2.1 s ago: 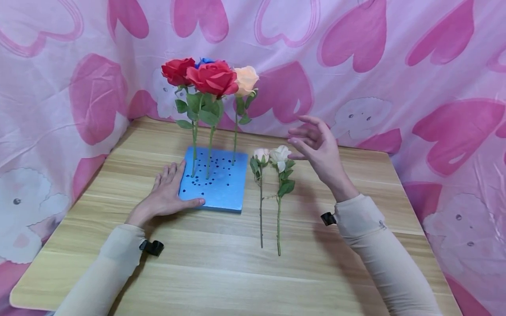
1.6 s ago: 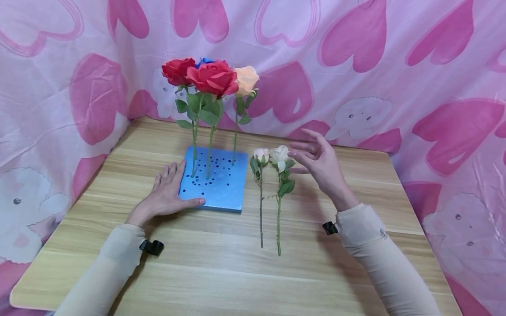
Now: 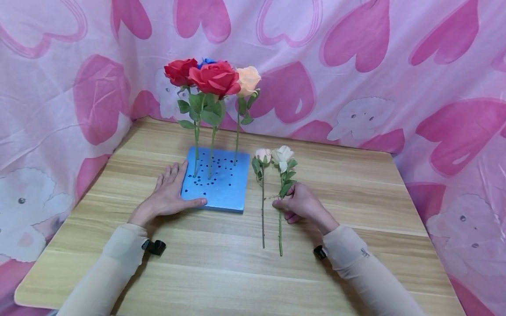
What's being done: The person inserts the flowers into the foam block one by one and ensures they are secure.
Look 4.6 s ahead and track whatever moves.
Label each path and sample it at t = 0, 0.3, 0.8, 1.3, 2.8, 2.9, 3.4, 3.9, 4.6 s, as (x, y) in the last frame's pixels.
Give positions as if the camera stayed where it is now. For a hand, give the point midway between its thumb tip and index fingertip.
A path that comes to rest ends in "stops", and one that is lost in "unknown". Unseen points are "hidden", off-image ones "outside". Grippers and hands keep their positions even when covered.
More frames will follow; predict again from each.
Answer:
white artificial rose: (282, 188) (282, 188) (284, 187) (287, 182) (294, 155) (295, 147) (282, 123) (265, 117) (246, 121)
right hand: (281, 204) (282, 203) (284, 203) (286, 196) (287, 169) (286, 161) (267, 139) (249, 133) (235, 139)

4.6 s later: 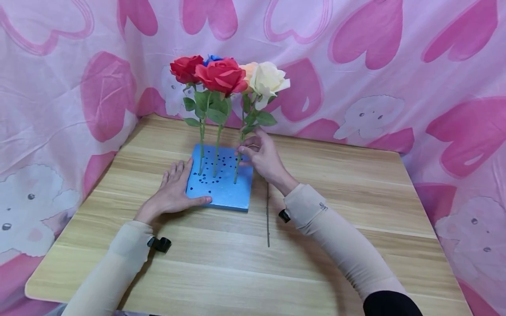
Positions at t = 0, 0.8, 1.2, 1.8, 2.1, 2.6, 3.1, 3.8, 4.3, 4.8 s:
right hand: (240, 137) (238, 150) (235, 151) (235, 149) (235, 150) (240, 151) (254, 146) (278, 150) (278, 170) (269, 187)

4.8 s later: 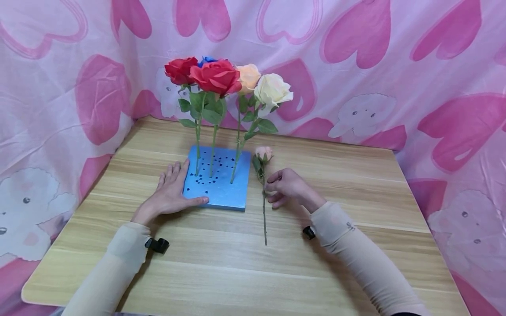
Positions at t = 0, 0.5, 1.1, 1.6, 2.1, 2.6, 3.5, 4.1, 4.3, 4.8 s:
pale pink artificial rose with dark stem: (264, 184) (263, 184) (263, 182) (265, 180) (264, 171) (274, 157) (298, 118) (247, 115) (224, 118) (198, 128)
right hand: (266, 186) (262, 195) (263, 193) (263, 188) (263, 179) (270, 168) (286, 137) (238, 137) (217, 142) (195, 153)

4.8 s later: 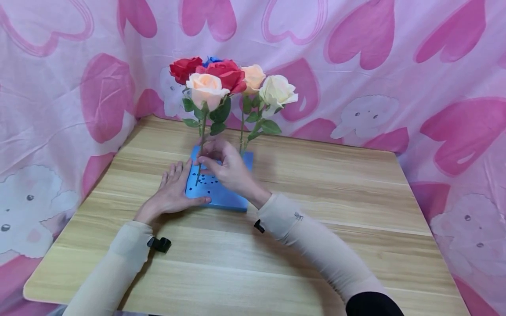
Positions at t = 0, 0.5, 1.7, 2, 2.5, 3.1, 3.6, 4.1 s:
pale pink artificial rose with dark stem: (203, 128) (193, 137) (195, 136) stops
right hand: (199, 152) (189, 159) (184, 162) (186, 162) (192, 163) (209, 162) (228, 163) (250, 156)

